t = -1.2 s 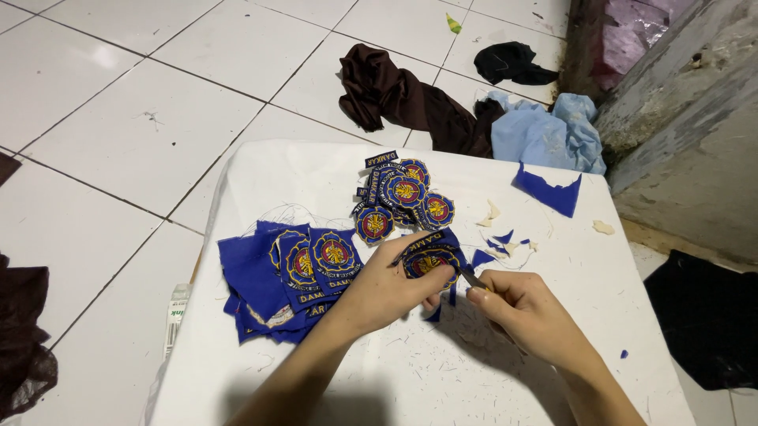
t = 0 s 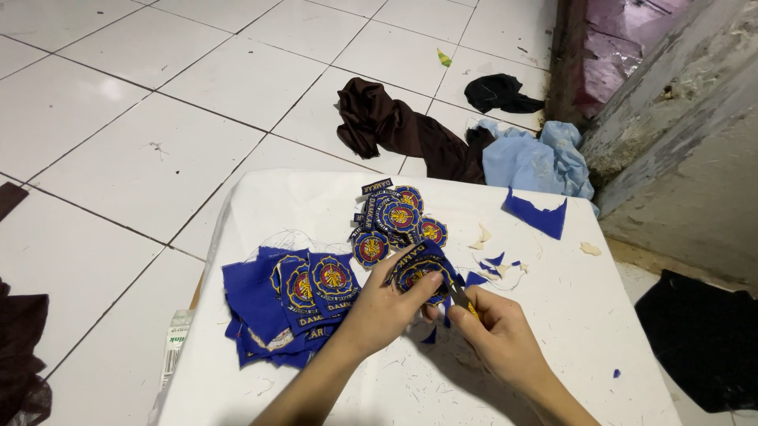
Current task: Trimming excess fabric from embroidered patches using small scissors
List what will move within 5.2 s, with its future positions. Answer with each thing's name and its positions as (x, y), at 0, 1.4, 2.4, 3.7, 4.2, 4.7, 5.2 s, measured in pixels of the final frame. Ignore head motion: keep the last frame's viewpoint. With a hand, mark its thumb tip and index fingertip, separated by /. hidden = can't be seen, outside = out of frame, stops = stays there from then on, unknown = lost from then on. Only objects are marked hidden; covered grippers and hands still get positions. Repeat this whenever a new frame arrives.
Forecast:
blue embroidered DAMKAR patch: (423, 271) (428, 277) (430, 286) (434, 285) (431, 285) (417, 270) (429, 284)
left hand: (440, 273)/(438, 263) (444, 279)/(438, 252) (446, 287)/(435, 292) (446, 279)/(442, 253) (447, 278)/(448, 272) (433, 263)/(436, 256) (445, 279)/(443, 281)
right hand: (453, 310)/(470, 327) (459, 304)/(480, 330) (461, 305)/(485, 335) (462, 301)/(478, 334) (461, 301)/(471, 336) (478, 306)/(497, 339) (474, 300)/(492, 340)

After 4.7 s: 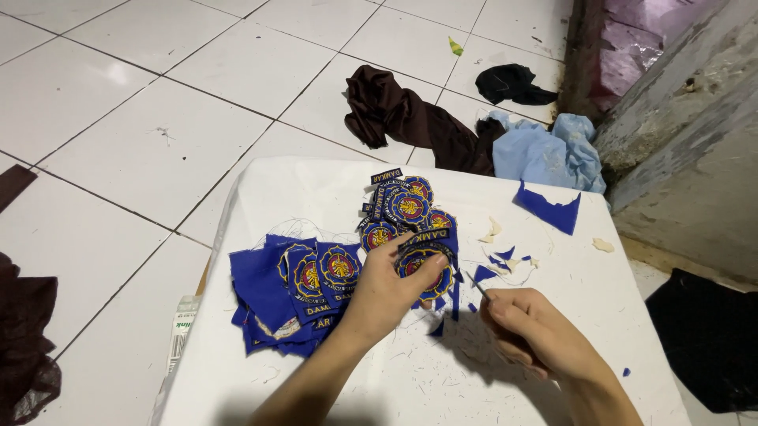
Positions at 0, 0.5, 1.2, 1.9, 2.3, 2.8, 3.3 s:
blue embroidered DAMKAR patch: (426, 264) (438, 278) (441, 280) (442, 279) (440, 279) (436, 262) (434, 260)
small thread snips: (480, 290) (475, 288) (476, 291) (509, 272) (513, 267) (476, 297) (473, 293)
left hand: (443, 256)/(446, 249) (455, 273)/(452, 275) (456, 274)/(451, 281) (459, 277)/(463, 261) (458, 276)/(455, 250) (448, 262)/(447, 253) (446, 260)/(448, 251)
right hand: (488, 302)/(506, 336) (484, 296)/(501, 337) (485, 296)/(505, 333) (495, 284)/(472, 278) (489, 276)/(488, 279) (463, 308)/(494, 330) (461, 308)/(488, 328)

